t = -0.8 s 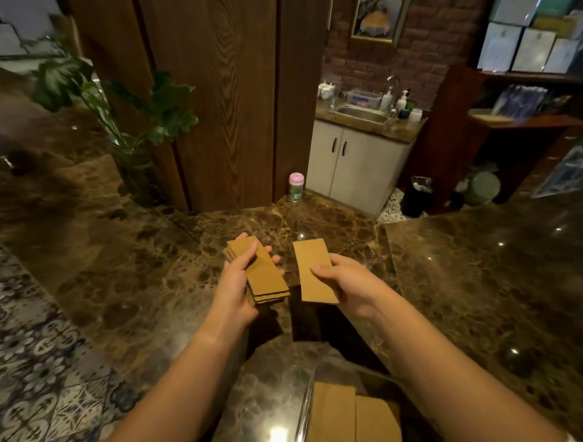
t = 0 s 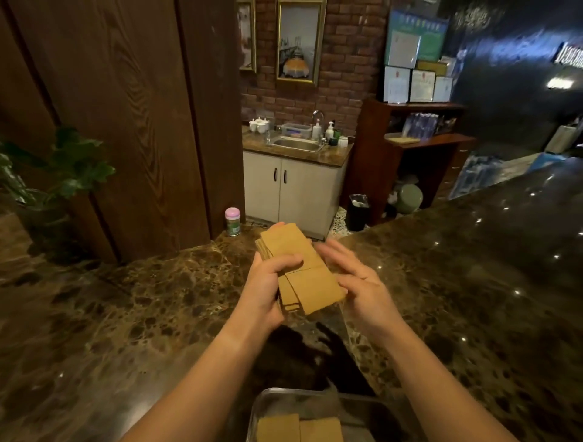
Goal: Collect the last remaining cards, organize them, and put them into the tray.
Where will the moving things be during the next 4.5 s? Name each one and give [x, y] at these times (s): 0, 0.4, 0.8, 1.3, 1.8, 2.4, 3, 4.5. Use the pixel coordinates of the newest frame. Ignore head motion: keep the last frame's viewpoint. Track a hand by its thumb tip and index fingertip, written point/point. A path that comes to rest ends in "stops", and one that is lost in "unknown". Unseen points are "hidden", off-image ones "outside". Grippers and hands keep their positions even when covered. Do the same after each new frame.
stack of tan cards: [288, 264] [324, 268] [319, 299] [321, 315] [320, 317] [373, 361] outside [355, 434]
left hand: [302, 261]/[287, 227] [314, 252]/[302, 238] [297, 279]/[307, 285] [298, 291]/[306, 286] [300, 296]/[307, 289] [362, 354]/[368, 306] outside/[264, 400] outside/[306, 401]
right hand: [325, 268]/[315, 243] [331, 276]/[341, 261] [328, 281]/[327, 284] [335, 296]/[325, 291] [326, 310]/[325, 303] [366, 357]/[367, 325] outside [326, 411]/[345, 421]

